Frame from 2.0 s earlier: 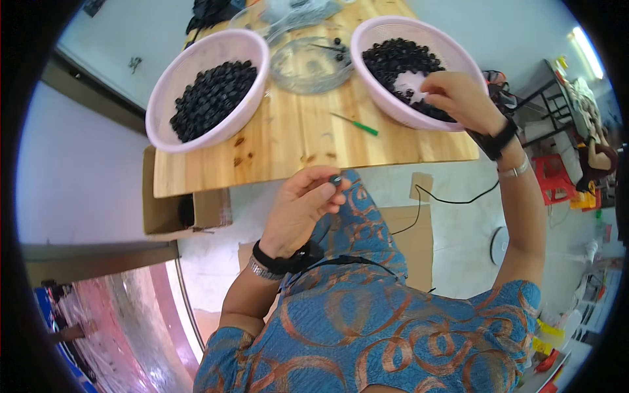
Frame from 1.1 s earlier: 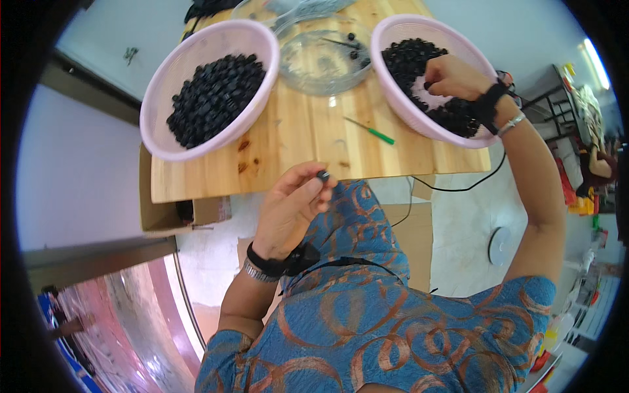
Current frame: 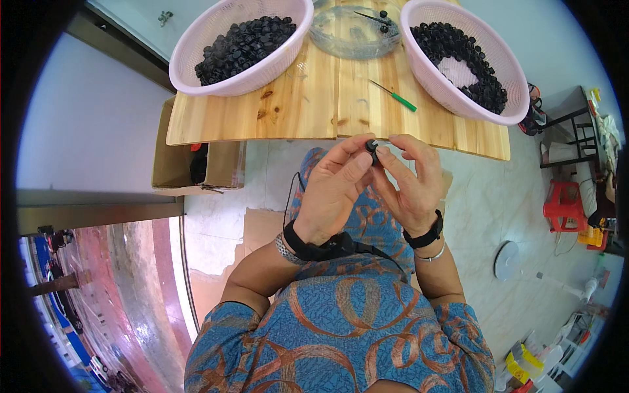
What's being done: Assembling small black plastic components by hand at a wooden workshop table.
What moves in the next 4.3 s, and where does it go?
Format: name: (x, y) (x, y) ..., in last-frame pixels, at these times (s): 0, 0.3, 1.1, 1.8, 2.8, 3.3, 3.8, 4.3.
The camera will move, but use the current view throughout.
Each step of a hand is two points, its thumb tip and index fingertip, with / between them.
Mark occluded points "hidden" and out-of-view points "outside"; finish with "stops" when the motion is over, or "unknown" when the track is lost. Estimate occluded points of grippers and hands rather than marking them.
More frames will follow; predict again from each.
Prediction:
black plastic inner plug: (371, 145) (383, 165) (384, 199) (383, 189) (416, 170) (416, 168) (393, 176) (383, 177)
black plastic outer cap: (374, 159) (381, 177) (380, 209) (377, 201) (367, 159) (376, 162) (371, 167) (367, 168)
left hand: (358, 155)/(368, 138) (365, 169)/(381, 155) (369, 201)/(384, 190) (368, 193)/(381, 181) (355, 165)/(362, 147) (367, 170)/(374, 149) (357, 171)/(369, 160) (352, 167)/(369, 159)
right hand: (378, 167)/(385, 150) (402, 179)/(403, 159) (396, 205)/(393, 194) (382, 203)/(391, 187) (418, 179)/(418, 162) (415, 178)/(416, 161) (395, 187)/(402, 169) (387, 186)/(396, 173)

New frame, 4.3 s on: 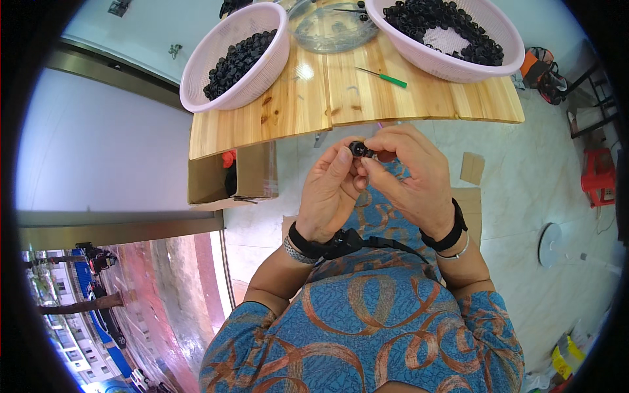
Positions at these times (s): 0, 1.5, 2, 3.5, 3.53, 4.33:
black plastic inner plug: (367, 152) (371, 162) (373, 161) (374, 172) (374, 172) (374, 179)
black plastic outer cap: (357, 148) (365, 160) (366, 160) (370, 173) (370, 173) (370, 179)
left hand: (340, 149)/(359, 140) (350, 163)/(363, 148) (351, 165)/(364, 147) (353, 172)/(370, 155) (354, 174)/(370, 156) (349, 172)/(381, 169)
right hand: (374, 161)/(378, 146) (378, 175)/(385, 162) (380, 175)/(388, 161) (373, 187)/(386, 173) (372, 187)/(386, 173) (370, 192)/(381, 170)

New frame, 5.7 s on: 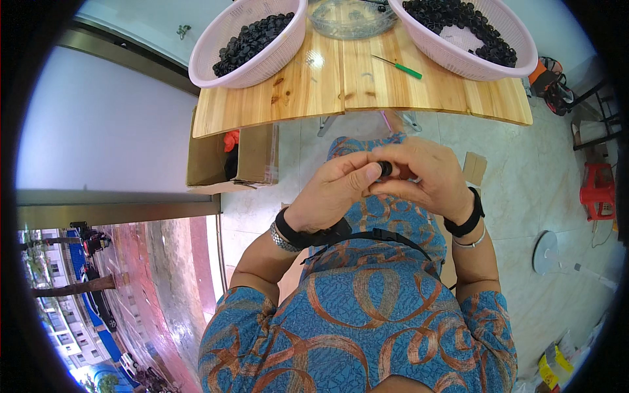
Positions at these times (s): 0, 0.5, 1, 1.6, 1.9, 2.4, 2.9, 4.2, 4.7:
black plastic inner plug: (386, 169) (384, 163) (385, 168) (277, 76) hidden hidden hidden hidden hidden
black plastic outer cap: (382, 169) (381, 162) (381, 167) (276, 77) hidden hidden hidden hidden hidden
black plastic inner plug: hidden hidden hidden hidden hidden hidden hidden (318, 153) (327, 163)
left hand: (375, 168)/(399, 166) (370, 157)/(396, 158) (370, 169)/(391, 156) (281, 92)/(282, 67) (215, 15)/outside outside outside (311, 158)/(325, 149) (319, 166)/(332, 158)
right hand: (382, 187)/(381, 159) (384, 175)/(388, 150) (383, 178)/(385, 151) (383, 163)/(387, 136) (383, 158)/(385, 135) (386, 136)/(388, 114) (389, 130)/(389, 110) (347, 20)/(353, 12) (361, 8)/(371, 13)

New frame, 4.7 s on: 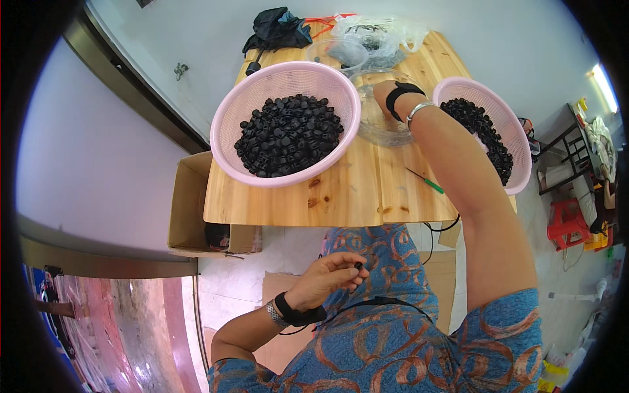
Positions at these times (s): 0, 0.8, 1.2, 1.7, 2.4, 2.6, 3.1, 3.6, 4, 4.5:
black plastic inner plug: (359, 266) (369, 274) (362, 269) (365, 272) (364, 245) (378, 231) (404, 241) (413, 243) (423, 232) (460, 236)
tiny metal spring: hidden hidden hidden hidden hidden (390, 195) (408, 239) (416, 234) (423, 231) (461, 235)
left hand: (353, 270)/(362, 261) (365, 279)/(372, 268) (358, 274)/(366, 263) (360, 276)/(367, 266) (366, 254)/(366, 240) (380, 242)/(376, 226) (407, 251)/(403, 231) (416, 249)/(415, 234) (422, 242)/(426, 227) (454, 247)/(466, 225)
right hand: (378, 97)/(384, 101) (379, 107)/(377, 106) (366, 102)/(372, 97) (352, 115)/(351, 109) (382, 120)/(378, 125) (399, 190)/(392, 188) (416, 239)/(413, 236) (421, 244)/(419, 240) (430, 243)/(429, 228) (456, 242)/(457, 228)

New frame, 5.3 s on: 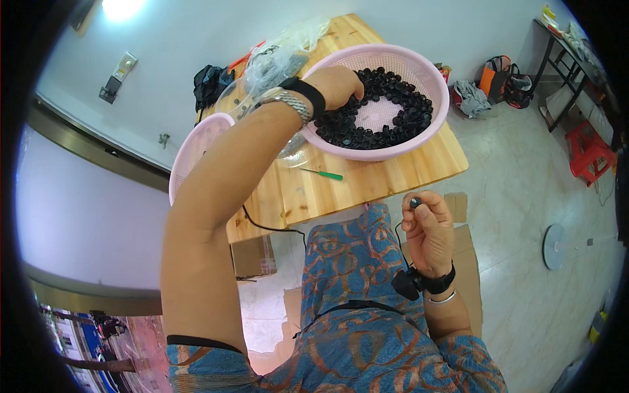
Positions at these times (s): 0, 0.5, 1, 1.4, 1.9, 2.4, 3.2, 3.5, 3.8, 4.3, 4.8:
black plastic inner plug: (416, 202) (427, 195) (437, 194) (428, 201) (353, 205) (336, 224) (334, 224) (334, 223) (332, 222) (328, 224) (338, 240)
tiny metal spring: (414, 203) (425, 194) (434, 194) (425, 199) (348, 204) (331, 222) hidden hidden hidden hidden hidden
black plastic outer cap: hidden hidden hidden hidden (326, 196) (322, 214) (326, 221) (328, 221) (327, 221) (323, 223) (335, 241)
left hand: (348, 93)/(360, 94) (354, 104)/(355, 104) (353, 104)/(355, 104) (365, 88)/(371, 80) (314, 203)/(324, 182) (305, 217)/(321, 201) (313, 221)/(327, 203) (317, 224)/(329, 205) (318, 224)/(327, 205) (320, 229)/(325, 209) (325, 243)/(333, 228)
right hand: (421, 209)/(420, 195) (430, 204)/(429, 184) (443, 202)/(436, 184) (432, 208)/(430, 188) (358, 215)/(357, 193) (336, 232)/(341, 217) (334, 235)/(339, 224) (337, 235)/(342, 224) (339, 234)/(341, 226) (337, 235)/(338, 223) (339, 256)/(340, 232)

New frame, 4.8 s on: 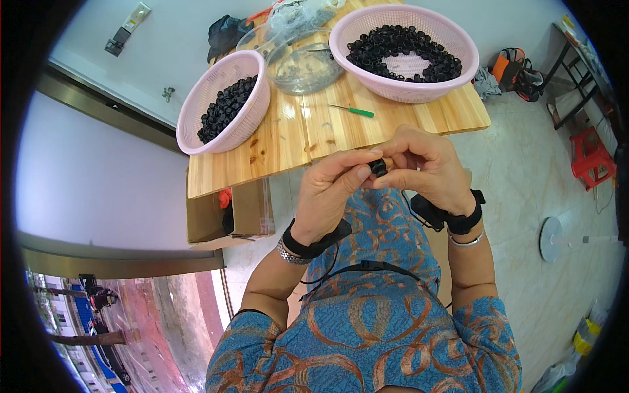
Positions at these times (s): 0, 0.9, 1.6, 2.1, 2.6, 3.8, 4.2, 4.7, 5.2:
black plastic inner plug: (380, 167) (354, 145) hidden hidden hidden hidden hidden hidden hidden
black plastic outer cap: (376, 168) (352, 146) hidden hidden hidden hidden hidden hidden hidden
black plastic inner plug: hidden hidden hidden hidden hidden (336, 209) (327, 208) (290, 164) (301, 157)
left hand: (366, 170)/(375, 154) (335, 143)/(344, 132) (239, 41)/(241, 38) (262, 55)/(267, 53) (266, 41)/(265, 42) (329, 215)/(340, 205) (320, 212)/(329, 204) (287, 170)/(290, 159) (299, 164)/(299, 151)
right hand: (381, 184)/(383, 159) (366, 169)/(372, 148) (353, 164)/(354, 149) (361, 162)/(361, 145) (376, 157)/(376, 138) (310, 83)/(312, 71) (306, 73)/(308, 72) (279, 60)/(281, 61) (315, 144)/(310, 139)

